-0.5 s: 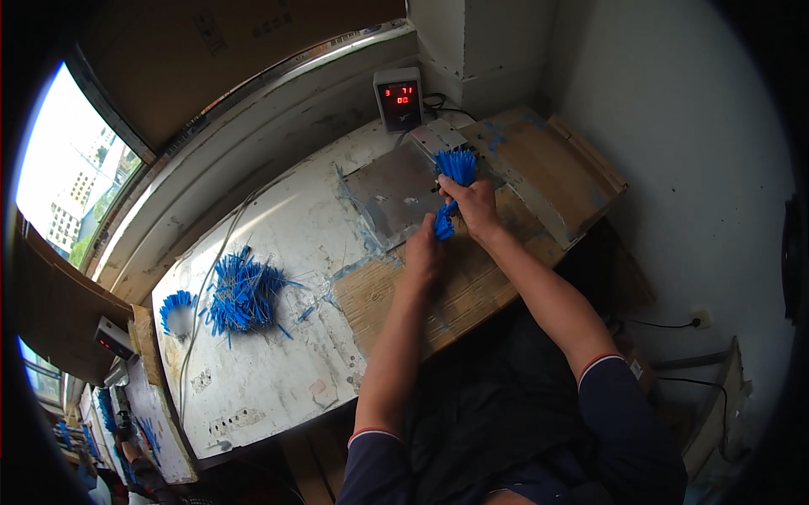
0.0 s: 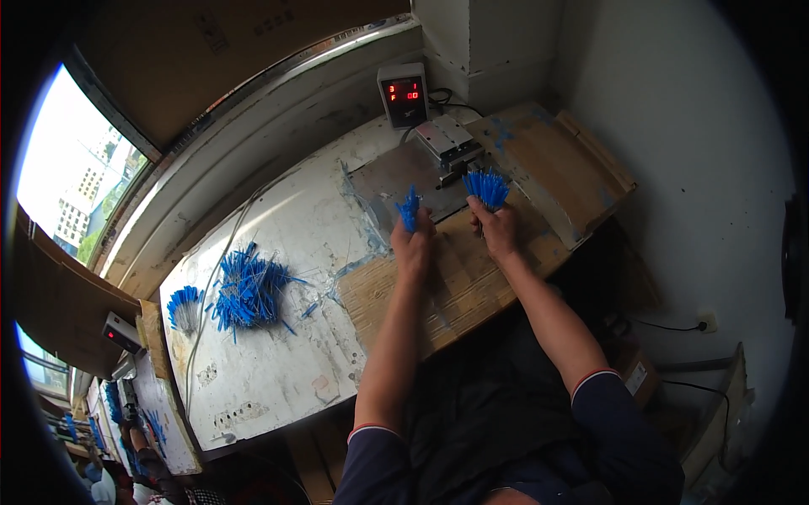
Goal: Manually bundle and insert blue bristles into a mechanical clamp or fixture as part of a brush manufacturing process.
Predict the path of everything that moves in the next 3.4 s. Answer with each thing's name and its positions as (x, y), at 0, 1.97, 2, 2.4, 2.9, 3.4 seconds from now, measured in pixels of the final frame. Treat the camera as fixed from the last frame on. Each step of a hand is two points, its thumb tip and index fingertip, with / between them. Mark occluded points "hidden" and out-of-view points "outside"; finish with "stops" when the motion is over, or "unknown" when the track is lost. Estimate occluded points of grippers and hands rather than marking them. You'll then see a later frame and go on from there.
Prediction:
large bundle of blue bristles: (487, 193) (489, 177) stops
small bundle of blue bristles: (408, 212) (411, 209) (412, 208) (435, 188) (454, 186) (435, 181)
left hand: (423, 211)/(426, 214) (415, 216)/(414, 209) (416, 214)/(415, 207) (430, 203)/(428, 192) (442, 200)/(442, 191) (436, 200)/(430, 187)
right hand: (473, 200)/(473, 205) (469, 180)/(470, 185) (469, 179)/(470, 185) (468, 186)/(470, 193) (475, 192)/(478, 196) (474, 197)/(478, 196)

